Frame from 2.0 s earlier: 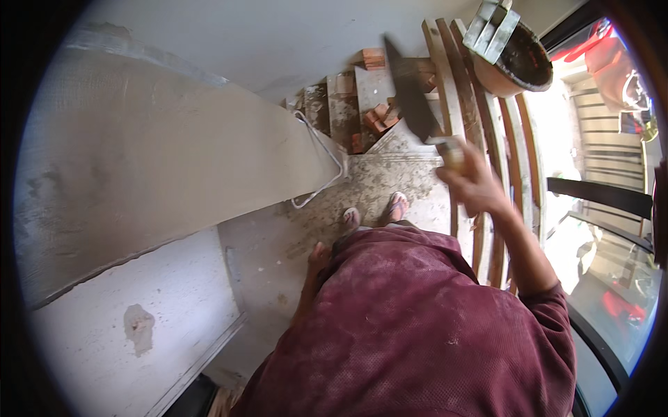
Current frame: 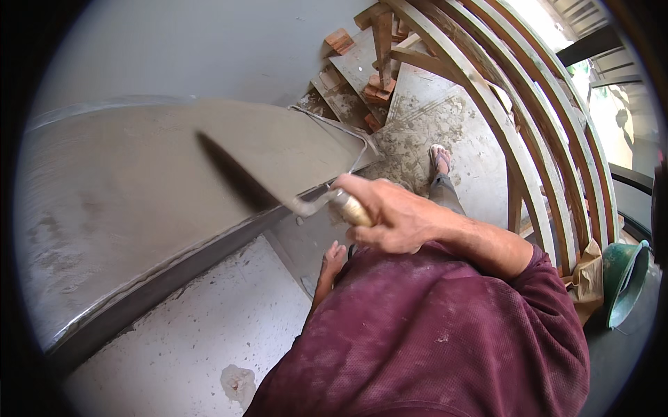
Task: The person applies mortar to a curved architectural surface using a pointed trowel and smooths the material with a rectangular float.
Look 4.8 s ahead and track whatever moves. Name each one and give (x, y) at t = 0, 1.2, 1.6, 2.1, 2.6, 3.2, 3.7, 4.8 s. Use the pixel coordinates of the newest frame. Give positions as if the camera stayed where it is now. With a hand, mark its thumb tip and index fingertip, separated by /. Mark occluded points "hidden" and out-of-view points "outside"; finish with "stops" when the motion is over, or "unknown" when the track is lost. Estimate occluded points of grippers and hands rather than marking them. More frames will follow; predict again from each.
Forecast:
pointed trowel with wooden handle: (282, 194) (346, 170) (291, 190) (299, 166) (324, 157) (341, 159) (281, 235) outside
left hand: (343, 244)/(333, 240) (336, 254)/(330, 251) (343, 260)/(338, 256) (337, 259)/(327, 253) (260, 260)/(198, 269) (251, 221)/(158, 264) (245, 212)/(160, 250) (218, 271)/(207, 267)
right hand: (357, 222)/(345, 198) (367, 196)/(369, 185) (350, 212)/(345, 190) (345, 198)/(333, 176) (354, 183)/(351, 167) (364, 187)/(363, 173) (379, 269)/(354, 228) outside

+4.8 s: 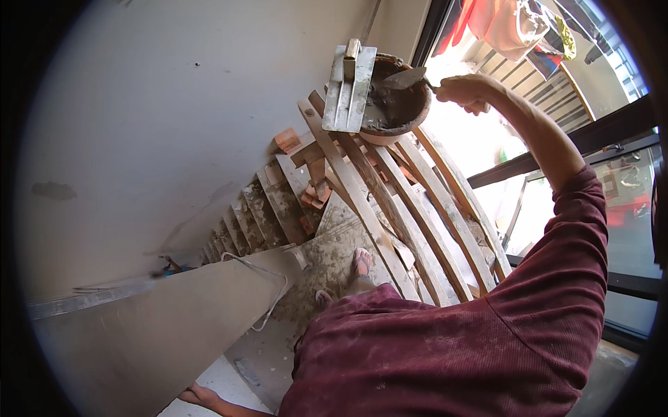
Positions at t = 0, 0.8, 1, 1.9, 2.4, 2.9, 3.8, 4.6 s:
pointed trowel with wooden handle: (417, 79) (400, 87) (402, 85) (414, 86) (415, 80) (409, 81) (429, 88) (404, 73)
right hand: (441, 96)/(458, 102) (406, 94)/(415, 105) (409, 92)/(415, 103) (427, 117)/(434, 124) (443, 89)/(443, 80) (427, 103)/(441, 113) (457, 101)/(460, 97) (409, 67)/(413, 66)

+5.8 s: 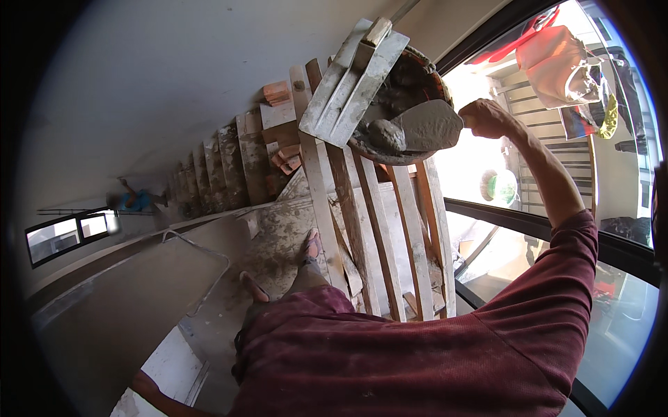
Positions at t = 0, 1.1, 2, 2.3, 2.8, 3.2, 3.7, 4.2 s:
pointed trowel with wooden handle: (438, 124) (374, 247) (272, 244) (256, 239) (259, 237) (257, 239) (263, 240) (266, 240)
right hand: (475, 125)/(466, 122) (347, 265)/(354, 258) (281, 258)/(284, 255) (266, 265)/(267, 261) (269, 255)/(270, 249) (265, 259)/(267, 255) (269, 255)/(271, 253) (273, 257)/(274, 253)

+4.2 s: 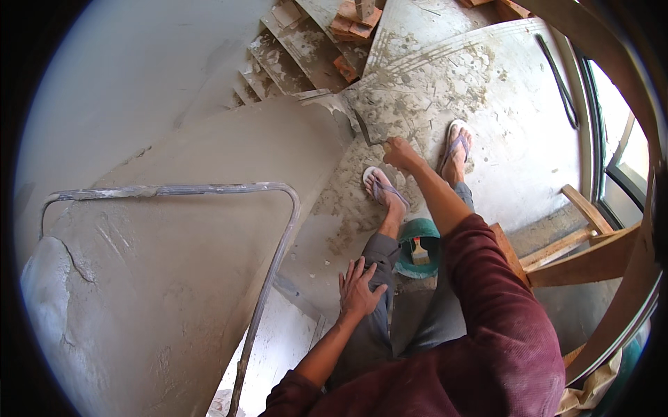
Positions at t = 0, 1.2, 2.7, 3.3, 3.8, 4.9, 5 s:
pointed trowel with wooden handle: (367, 136) (353, 136) (343, 121) (340, 119) (344, 129) (342, 143) (346, 137)
left hand: (385, 288)/(374, 265) (388, 283)/(377, 264) (395, 284)/(385, 264) stops
right hand: (388, 160)/(387, 153) (377, 166)/(378, 155) (361, 149)/(362, 137) (364, 137)/(363, 130) (370, 153)/(370, 143) (374, 172)/(371, 159) (374, 164)/(373, 153)

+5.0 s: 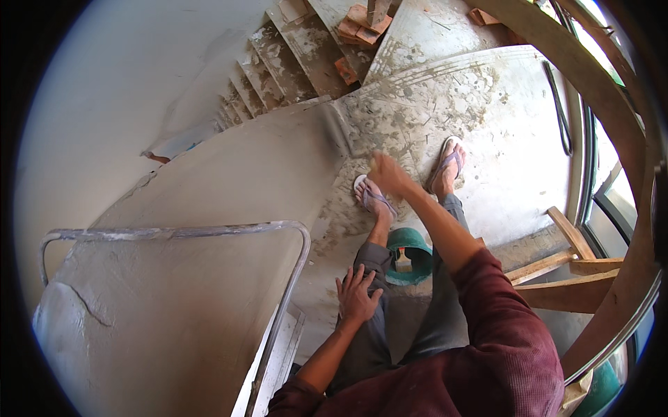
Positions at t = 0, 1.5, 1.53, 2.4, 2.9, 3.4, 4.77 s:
pointed trowel with wooden handle: (345, 145) (336, 147) (338, 152) (494, 200) hidden hidden hidden
left hand: (380, 291)/(372, 273) (379, 292)/(371, 273) (379, 292)/(371, 273) (338, 293)/(324, 261) (354, 288)/(338, 268) (357, 290)/(347, 278) (358, 310)/(342, 282)
right hand: (371, 175)/(371, 164) (365, 168)/(362, 155) (367, 172)/(364, 159) (515, 285)/(531, 248) unknown

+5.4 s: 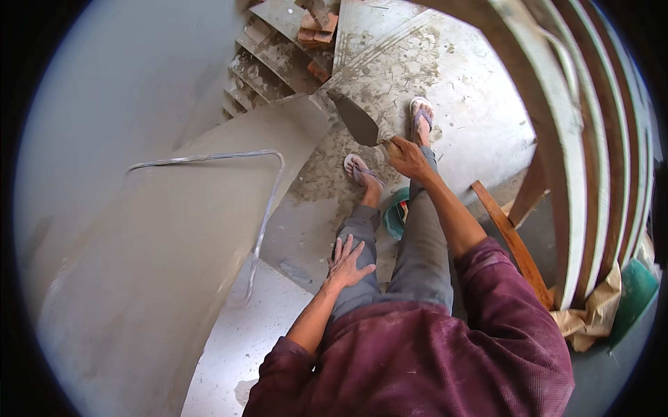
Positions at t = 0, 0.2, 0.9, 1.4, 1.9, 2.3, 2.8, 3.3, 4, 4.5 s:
pointed trowel with wooden handle: (367, 131) (354, 126) (332, 129) (321, 128) (326, 120) (324, 117) (337, 125) (317, 111) (325, 113) (340, 116)
left hand: (375, 268)/(361, 243) (373, 258)/(361, 236) (374, 253)/(365, 237) stops
right hand: (392, 160)/(392, 146) (377, 144)/(378, 136) (365, 145)/(362, 138) (350, 142)/(347, 136) (352, 135)/(351, 129) (346, 128)/(349, 127) (364, 132)/(363, 128) (340, 126)/(337, 119) (346, 126)/(348, 120) (361, 132)/(361, 125)

